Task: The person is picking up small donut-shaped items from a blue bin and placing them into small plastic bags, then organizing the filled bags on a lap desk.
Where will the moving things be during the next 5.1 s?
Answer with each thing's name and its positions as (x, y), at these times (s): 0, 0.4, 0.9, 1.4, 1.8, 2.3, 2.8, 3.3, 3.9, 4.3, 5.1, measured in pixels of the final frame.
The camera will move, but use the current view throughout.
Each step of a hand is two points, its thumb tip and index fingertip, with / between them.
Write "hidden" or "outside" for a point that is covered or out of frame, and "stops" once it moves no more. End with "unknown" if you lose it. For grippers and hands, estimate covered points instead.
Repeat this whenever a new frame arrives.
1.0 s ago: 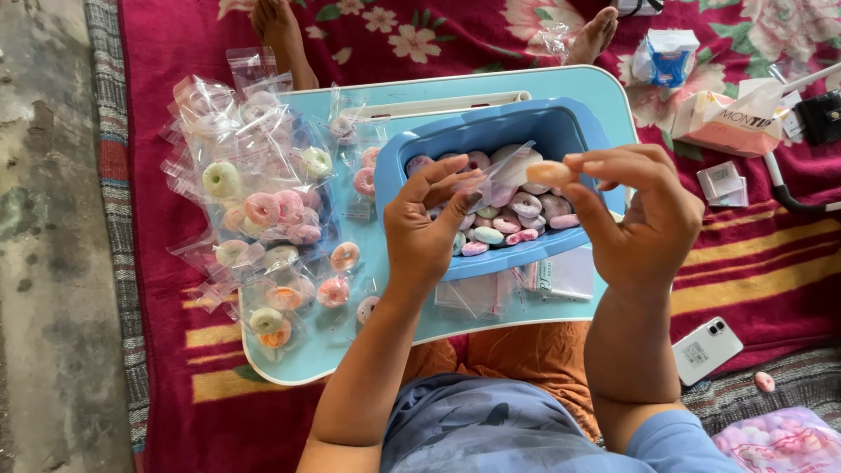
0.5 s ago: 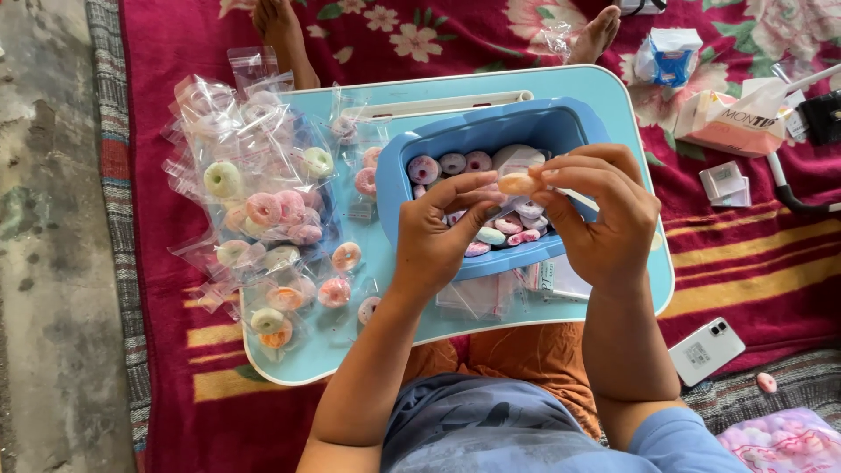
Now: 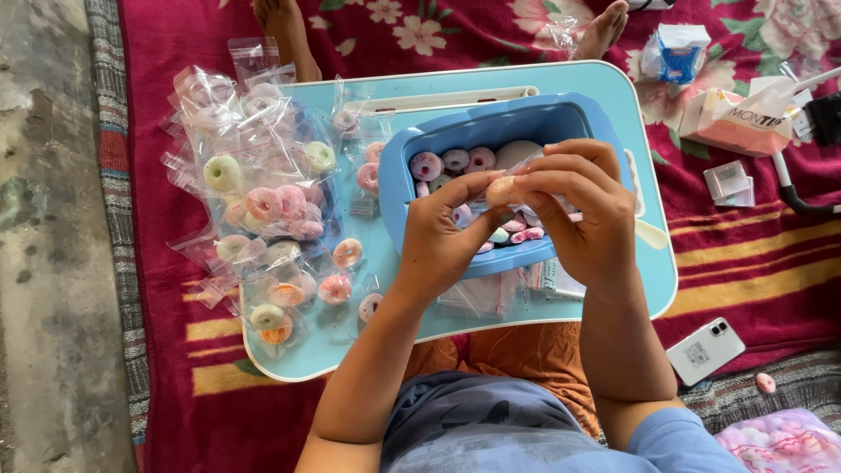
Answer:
peach donut-shaped piece: (501, 192) (491, 200) (481, 209) (492, 215) (273, 212) stops
small clear plastic bag: (510, 181) (508, 188) (517, 193) (513, 196) (255, 185) (263, 188) stops
small clear plastic bag: hidden hidden hidden hidden hidden hidden hidden (500, 294) (502, 293) (526, 282) (506, 180)
left hand: (512, 210)/(505, 170) (510, 204)/(504, 167) (508, 203)/(505, 172) (505, 226)/(492, 185) (277, 199)/(251, 203) (284, 213)/(207, 193) (501, 302)/(505, 284) (486, 282)/(489, 292) (491, 286)/(494, 296) (509, 294)/(506, 298) (507, 176)/(514, 160)
right hand: (525, 186)/(515, 182) (519, 207)/(506, 193) (500, 202)/(503, 201) (522, 218)/(525, 200) (499, 216)/(500, 202) (494, 215)/(495, 203) (498, 216)/(494, 203) (497, 215)/(492, 203) (497, 216)/(492, 205) (498, 217)/(492, 204) (515, 181)/(512, 177)

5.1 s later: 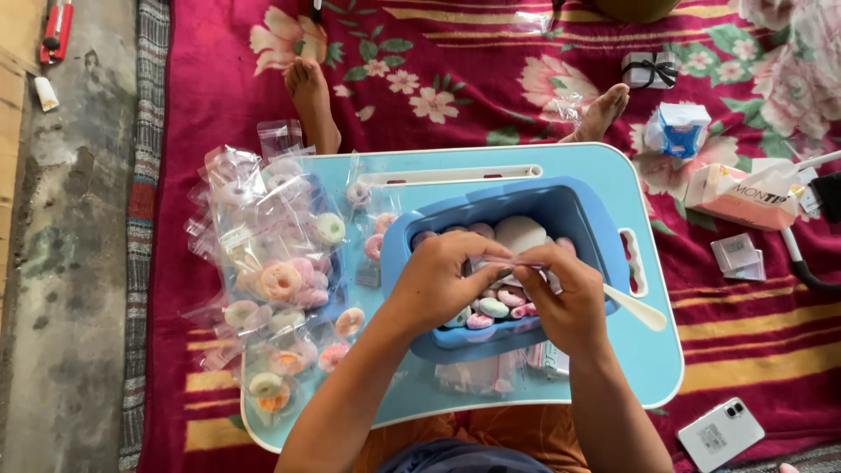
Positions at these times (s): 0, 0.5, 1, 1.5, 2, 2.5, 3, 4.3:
left hand: (506, 267)/(514, 253) (502, 252)/(506, 256) (508, 258)/(502, 259) (504, 251)/(513, 253) (505, 259)/(506, 257) (500, 246)/(502, 262) (484, 238)/(499, 247) (488, 267)/(510, 219)
right hand: (515, 267)/(512, 263) (525, 261)/(510, 264) (524, 258)/(509, 246) (523, 261)/(513, 256) (501, 276)/(508, 273) (490, 284)/(495, 282) (486, 285)/(494, 291) (495, 291)/(478, 283)

